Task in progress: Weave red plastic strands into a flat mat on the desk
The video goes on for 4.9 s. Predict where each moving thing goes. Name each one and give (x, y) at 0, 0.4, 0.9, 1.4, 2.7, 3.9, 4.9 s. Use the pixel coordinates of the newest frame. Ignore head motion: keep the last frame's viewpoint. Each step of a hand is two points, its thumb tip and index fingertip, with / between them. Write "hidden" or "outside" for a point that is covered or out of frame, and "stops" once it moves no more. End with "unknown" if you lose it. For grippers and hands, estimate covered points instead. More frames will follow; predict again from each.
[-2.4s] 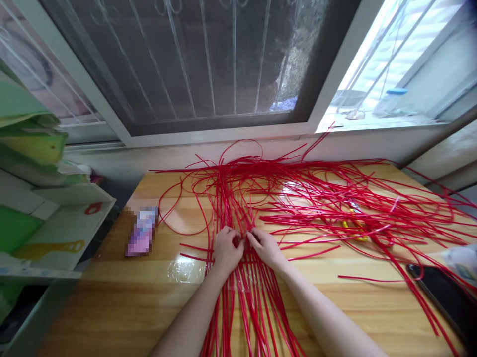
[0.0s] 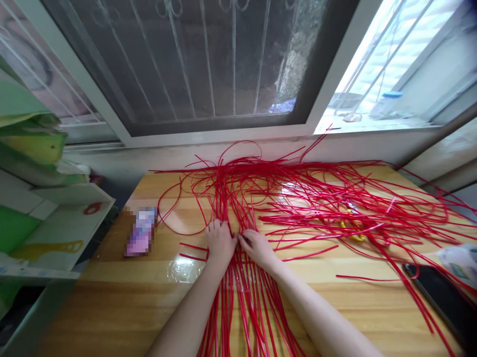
left hand: (234, 233)/(227, 224) (232, 230)/(227, 227) (236, 240)/(242, 234) (217, 230)/(213, 217) (229, 228)/(226, 224) (229, 237)/(232, 232) (223, 250)/(227, 232)
right hand: (240, 236)/(240, 244) (241, 236)/(241, 244) (242, 239)/(239, 239) (233, 248)/(229, 237) (236, 240)/(231, 240) (236, 238)/(233, 239) (232, 237)/(231, 243)

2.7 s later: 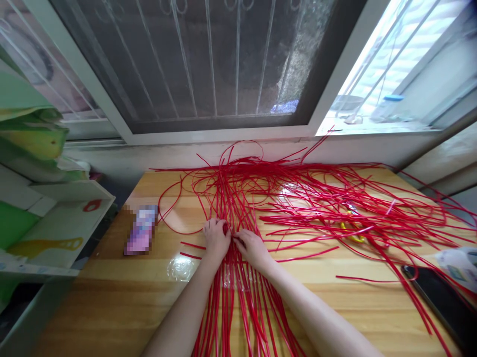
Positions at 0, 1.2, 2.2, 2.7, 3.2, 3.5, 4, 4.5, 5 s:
left hand: (229, 227)/(227, 223) (230, 236)/(233, 231) (224, 249)/(228, 232) (223, 241)/(225, 232) (227, 228)/(224, 223) (225, 225)/(224, 217) (224, 227)/(224, 221) (226, 219)/(223, 215) (230, 224)/(228, 226)

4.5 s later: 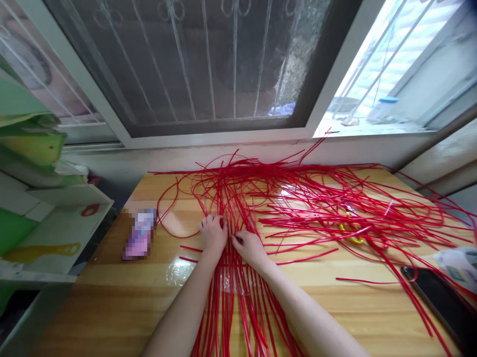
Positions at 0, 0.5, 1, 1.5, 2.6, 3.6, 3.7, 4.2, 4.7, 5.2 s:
red plastic strand: (283, 233) (282, 233) (281, 234) (280, 235) (276, 236) stops
left hand: (225, 221)/(223, 217) (230, 227)/(228, 229) (228, 235)/(229, 233) (229, 242)/(231, 244) (211, 233)/(215, 228) (224, 247)/(224, 246) (224, 250)/(225, 247) (213, 233)/(207, 231) (208, 239)/(210, 233) (215, 246)/(219, 236)
right hand: (234, 237)/(235, 245) (234, 235)/(234, 243) (232, 236)/(232, 239) (232, 237)/(233, 240) (226, 248)/(223, 242) (229, 230)/(230, 240) (227, 231)/(228, 240) (226, 242)/(224, 242) (221, 245)/(220, 246) (224, 239)/(224, 246)

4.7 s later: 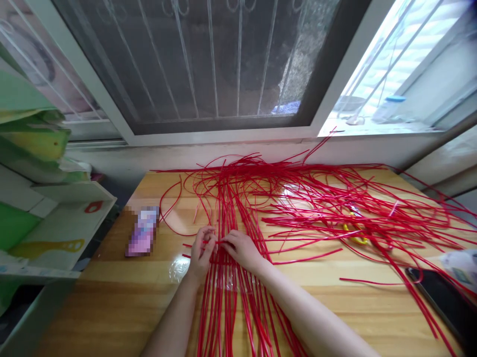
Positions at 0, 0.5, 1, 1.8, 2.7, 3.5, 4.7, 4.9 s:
left hand: (212, 237)/(214, 231) (218, 245)/(221, 235) (223, 225)/(220, 218) (225, 223)/(218, 219) (223, 240)/(227, 242) (206, 230)/(197, 215) (222, 234)/(222, 234) (219, 247)/(223, 245)
right hand: (224, 244)/(222, 245) (226, 238)/(227, 245) (227, 239)/(228, 246) (228, 240)/(226, 245) (226, 238)/(226, 243) (220, 246)/(219, 239) (225, 233)/(225, 239) (223, 233)/(223, 237)

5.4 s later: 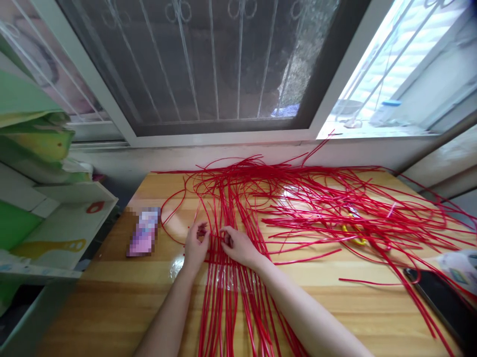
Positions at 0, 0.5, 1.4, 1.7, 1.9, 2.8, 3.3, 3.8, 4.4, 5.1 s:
red plastic strand: (270, 238) (268, 241) (267, 240) (267, 241) (267, 241) (264, 240) (261, 241) stops
left hand: (209, 232)/(207, 222) (200, 237)/(198, 229) (214, 224)/(211, 224) (209, 235)/(211, 232) (201, 229)/(201, 222) (198, 239)/(197, 235) (195, 243)/(194, 236) (181, 236)/(182, 227) (229, 276)/(224, 258) (232, 278)/(225, 264)
right hand: (225, 244)/(220, 234) (213, 243)/(215, 225) (216, 235)/(215, 235) (215, 238)/(213, 238) (214, 242)/(211, 241) (283, 241)/(279, 237) (279, 243)/(274, 241) (280, 245)/(272, 238) (268, 273)/(261, 263) (265, 276)/(258, 267)

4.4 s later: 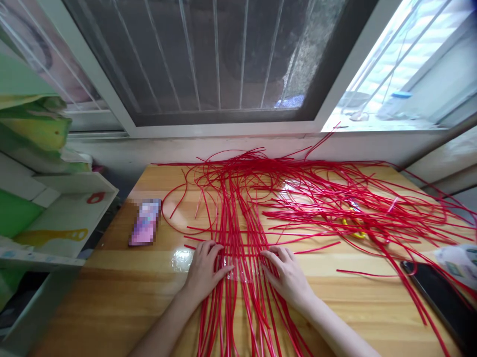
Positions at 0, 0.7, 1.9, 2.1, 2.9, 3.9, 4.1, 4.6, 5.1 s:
red plastic strand: (259, 233) (259, 233) (259, 233) (259, 233) (259, 233) (259, 233) (259, 233) (258, 244) (257, 248)
left hand: (229, 265)/(224, 249) (232, 268)/(226, 255) (218, 267)/(222, 255) (218, 267)/(222, 255) (218, 267)/(220, 252) (224, 268)/(228, 250) (225, 257)/(226, 241) stops
right hand: (267, 264)/(261, 254) (264, 267)/(258, 258) (245, 270)/(230, 259) (243, 270)/(230, 259) (245, 269)/(232, 256) (256, 261)/(241, 248) (262, 255)/(251, 243) (257, 255)/(251, 245) (256, 255)/(250, 247)

